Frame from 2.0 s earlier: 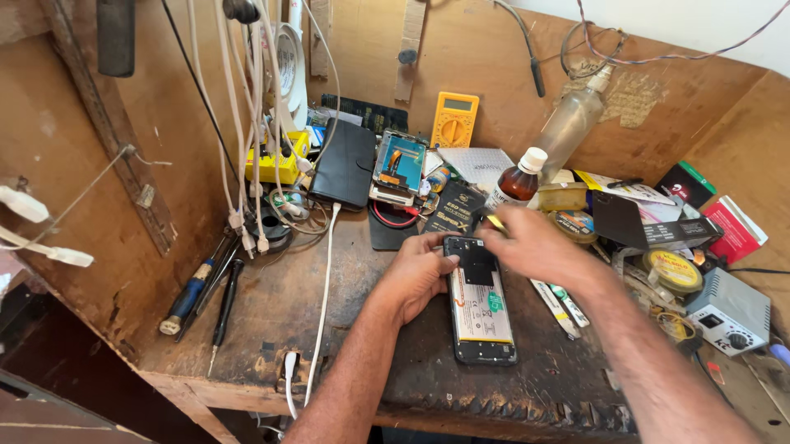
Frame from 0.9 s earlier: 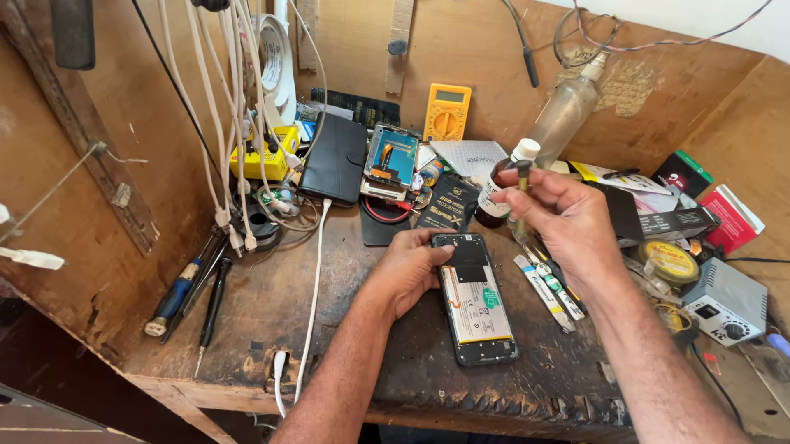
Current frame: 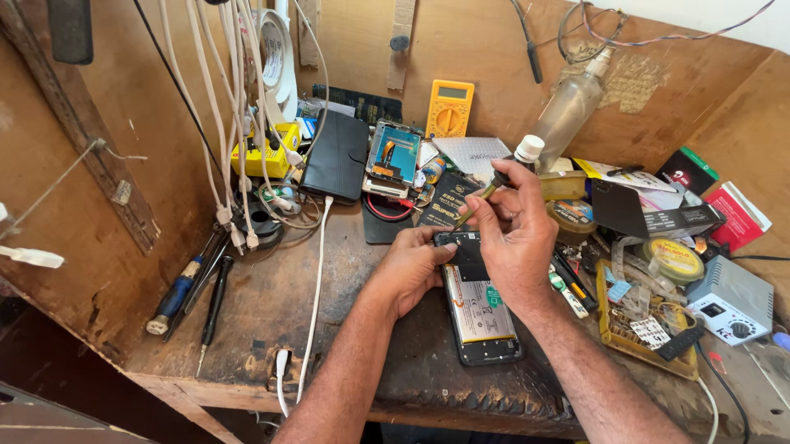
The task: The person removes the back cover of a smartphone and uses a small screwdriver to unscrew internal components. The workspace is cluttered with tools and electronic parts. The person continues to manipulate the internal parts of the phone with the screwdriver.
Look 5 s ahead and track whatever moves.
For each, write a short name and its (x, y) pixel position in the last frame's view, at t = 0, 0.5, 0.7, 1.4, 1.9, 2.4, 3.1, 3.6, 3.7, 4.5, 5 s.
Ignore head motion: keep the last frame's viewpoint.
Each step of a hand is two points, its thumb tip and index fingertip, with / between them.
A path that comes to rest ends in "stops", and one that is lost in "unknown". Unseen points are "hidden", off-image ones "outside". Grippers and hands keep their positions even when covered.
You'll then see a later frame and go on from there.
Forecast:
small yellow screwdriver with black cap: (479, 200) (469, 201) (470, 200) (475, 198) (473, 198) (481, 194) (472, 193) (469, 189) (473, 194) (485, 197) (538, 209)
left hand: (455, 247)/(462, 233) (456, 247)/(462, 232) (457, 248)/(461, 234) (456, 247)/(463, 233) (456, 248)/(462, 232) (451, 246)/(462, 234) (439, 235)/(459, 234) stops
right hand: (473, 201)/(496, 165) (451, 212)/(474, 161) (457, 213)/(477, 162) (468, 209)/(483, 158) (460, 210)/(476, 162) (481, 196)/(494, 153) (466, 187)/(474, 148) (462, 192)/(474, 153) (464, 187)/(476, 153) (487, 195)/(505, 144) (531, 211)/(563, 163)

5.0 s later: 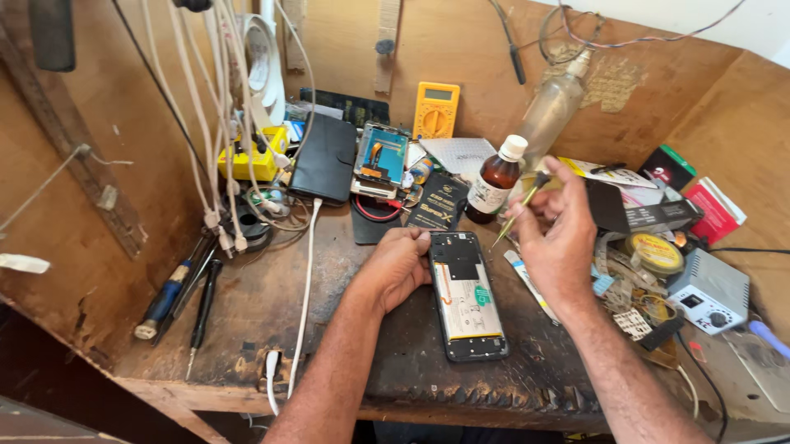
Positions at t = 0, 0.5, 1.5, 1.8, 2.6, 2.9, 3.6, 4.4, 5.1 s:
small yellow screwdriver with black cap: (521, 206) (517, 235) (549, 224) (505, 201) (472, 203) (467, 205) (462, 198) stops
right hand: (515, 208)/(544, 161) (504, 241)/(505, 230) (538, 216)/(533, 217) (492, 208)/(516, 171) (459, 216)/(489, 166) (446, 220)/(477, 168) (459, 200)/(465, 161) (453, 204)/(461, 164) (455, 202)/(459, 164)

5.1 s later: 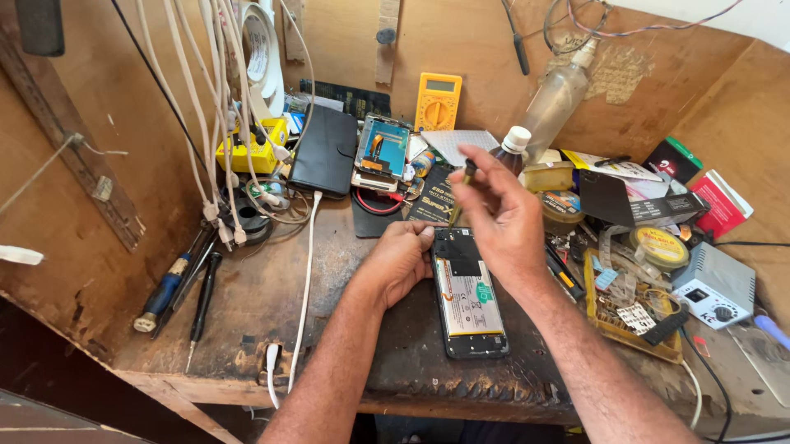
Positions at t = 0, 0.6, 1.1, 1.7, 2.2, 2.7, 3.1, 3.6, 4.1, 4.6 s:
small yellow screwdriver with black cap: (464, 187) (470, 184) (490, 179) (464, 213) (456, 212) (452, 212) (475, 207) (510, 249) (513, 189) (489, 191)
opened black smartphone with exposed battery: (470, 294) (470, 292) (470, 290) (462, 271) stops
left hand: (433, 226)/(450, 228) (435, 225)/(455, 227) (434, 222)/(451, 225) (429, 207)/(444, 211) (430, 208)/(444, 213) (430, 208)/(445, 215) (428, 208)/(444, 215) (433, 209)/(445, 218) (435, 214)/(449, 214) (437, 217)/(449, 215)
right hand: (457, 195)/(461, 156) (463, 193)/(475, 145) (482, 188)/(497, 152) (451, 216)/(458, 212) (444, 216)/(449, 210) (447, 218)/(457, 216) (469, 214)/(474, 211) (498, 254)/(505, 248) (506, 193)/(504, 179) (484, 187)/(510, 151)

